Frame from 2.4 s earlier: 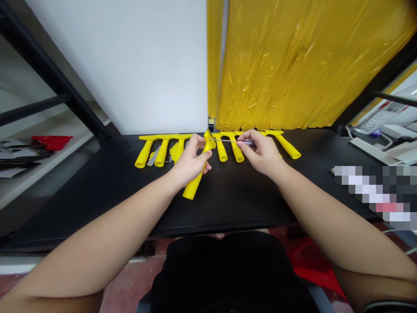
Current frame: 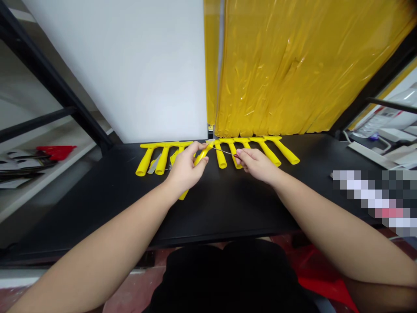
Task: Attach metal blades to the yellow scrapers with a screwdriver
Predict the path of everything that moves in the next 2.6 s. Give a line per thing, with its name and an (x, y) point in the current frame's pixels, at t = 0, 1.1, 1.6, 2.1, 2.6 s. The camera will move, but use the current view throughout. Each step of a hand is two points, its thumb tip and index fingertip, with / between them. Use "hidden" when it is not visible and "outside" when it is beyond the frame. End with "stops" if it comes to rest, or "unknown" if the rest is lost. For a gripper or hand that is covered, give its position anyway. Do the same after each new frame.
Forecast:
yellow scraper: (197, 165) (189, 150) (183, 145) (187, 153) (190, 148)
thin metal screwdriver: (228, 154) (242, 134) (249, 134) (242, 156) (212, 161)
left hand: (209, 161)/(206, 152) (189, 158)/(196, 142) (188, 150)/(185, 135) (193, 153)/(191, 142) (195, 150)/(199, 144)
right hand: (236, 149)/(238, 164) (249, 142)/(247, 151) (251, 150)/(249, 148) (239, 154)/(236, 159) (214, 166)/(216, 160)

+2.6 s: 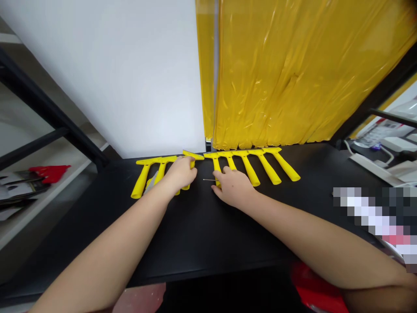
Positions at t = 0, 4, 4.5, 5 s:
yellow scraper: (189, 166) (202, 174) stops
thin metal screwdriver: (212, 180) (248, 164) (246, 162) (248, 160)
yellow scraper: (175, 195) (175, 195) (179, 178) (174, 175)
left hand: (194, 168)/(197, 161) (156, 148)/(160, 144) (187, 175)/(180, 170) (182, 172)/(173, 168)
right hand: (214, 186)/(216, 178) (242, 174)/(242, 171) stops

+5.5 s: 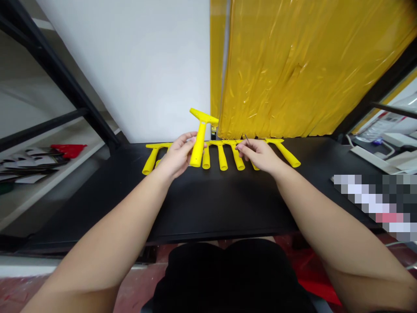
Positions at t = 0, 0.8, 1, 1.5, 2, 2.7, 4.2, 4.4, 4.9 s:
thin metal screwdriver: (248, 143) (242, 154) (243, 152) (251, 145) (254, 142) (249, 147) (234, 160) (228, 175) (229, 174)
yellow scraper: (199, 139) (241, 170) (242, 168) (248, 161) (250, 158) (250, 166) (216, 166) (205, 164) (211, 171)
metal blade: (190, 157) (190, 156) hidden hidden hidden (233, 184) (232, 183) (232, 183) (224, 184)
yellow clamp plate: (196, 156) (196, 156) (198, 152) (192, 167) (201, 189) (229, 191) stops
left hand: (198, 138)/(198, 136) (195, 157)/(198, 153) (196, 159)/(201, 157) (192, 177)/(194, 172) (194, 203)/(204, 194) (218, 195)/(233, 194) (215, 166)/(218, 162) (209, 161)/(210, 159) (221, 188)/(213, 180)
right hand: (237, 148)/(237, 152) (240, 169)/(236, 165) (243, 167)/(237, 163) (246, 162)/(243, 156) (249, 158)/(245, 152) (248, 165)/(244, 161) (233, 177)/(233, 176) (238, 188)/(234, 187) (239, 185)/(234, 184)

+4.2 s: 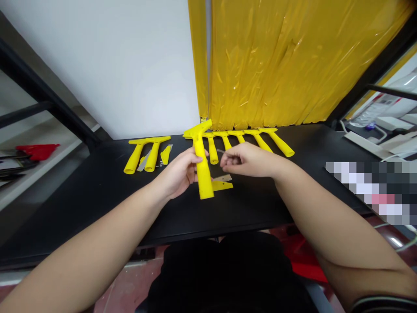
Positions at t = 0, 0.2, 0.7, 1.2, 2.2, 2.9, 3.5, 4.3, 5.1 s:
thin metal screwdriver: (224, 153) (219, 169) (220, 168) (220, 169) hidden hidden hidden hidden hidden
yellow scraper: (202, 161) (189, 159) (199, 166) (203, 167) (199, 167) stops
metal blade: (223, 178) (223, 178) (214, 179) (214, 179) (211, 179) (213, 178) (212, 178) stops
left hand: (203, 161)/(206, 156) (195, 155)/(197, 154) (211, 184)/(202, 176) (208, 188)/(202, 177) (202, 188)/(199, 178) (203, 189)/(200, 179) (202, 189)/(200, 181) (204, 188)/(195, 179) (203, 188)/(195, 179)
right hand: (224, 171)/(223, 171) (230, 182)/(226, 182) (231, 180)/(225, 179) (231, 182)/(228, 181) (229, 180)/(225, 175) (229, 182)/(228, 177) (226, 181)/(225, 178) stops

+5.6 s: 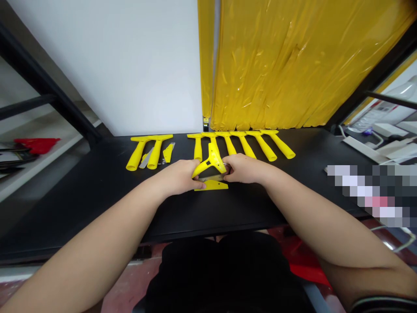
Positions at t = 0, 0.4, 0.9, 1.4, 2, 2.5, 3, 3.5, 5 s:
thin metal screwdriver: hidden hidden hidden (229, 158) (240, 129) (233, 135) (252, 122) (250, 128) (236, 136)
yellow scraper: (201, 168) (201, 168) (201, 167) (196, 155) (196, 157) (197, 154) (195, 155) (200, 158) (203, 164)
metal blade: (212, 177) (212, 177) (211, 176) (215, 170) (219, 153) (218, 151) (234, 134) (228, 146) (225, 152)
left hand: (205, 186)/(197, 177) (205, 186)/(197, 176) (206, 186)/(199, 176) (204, 167)/(195, 163) (216, 165)/(213, 160) (218, 161)/(208, 160) (214, 151)/(208, 152) (210, 162)/(203, 164) (211, 167)/(210, 161)
right hand: (227, 180)/(228, 175) (226, 180)/(227, 173) (227, 181)/(228, 174) (232, 174)/(232, 172) (227, 147)/(228, 147) (217, 153)/(225, 154) (232, 136)/(238, 134) (226, 148)/(230, 144) (225, 159)/(229, 146)

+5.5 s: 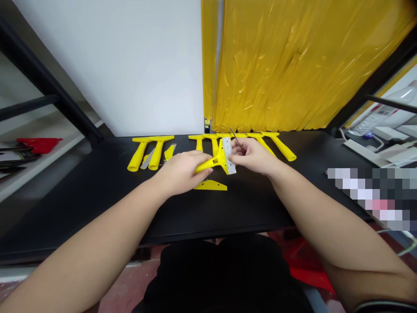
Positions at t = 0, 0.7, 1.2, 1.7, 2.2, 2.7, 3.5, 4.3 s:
thin metal screwdriver: (235, 138) (234, 139) (233, 142) (233, 141) (227, 162) (211, 172) (242, 133) (235, 138)
yellow scraper: (206, 164) (207, 166) (205, 166) (203, 166) (185, 150) (190, 154) (202, 168) (203, 168)
metal blade: (229, 155) (231, 158) (229, 158) (225, 156) (204, 134) (208, 142) (222, 152) (219, 157)
yellow clamp plate: (211, 185) (211, 185) (211, 185) (211, 185) (211, 185) (209, 184) (228, 159) (225, 163)
left hand: (212, 169)/(212, 162) (212, 171)/(216, 158) (210, 171)/(216, 155) (207, 170)/(222, 156) (193, 151)/(201, 133) (196, 156)/(204, 140) (207, 171)/(219, 160) (208, 173)/(217, 159)
right hand: (229, 162)/(230, 155) (227, 164)/(231, 160) (221, 163)/(230, 160) (218, 162)/(226, 157) (223, 173)/(222, 173) (218, 187)/(221, 184) (230, 161)/(231, 145) (226, 164)/(227, 149)

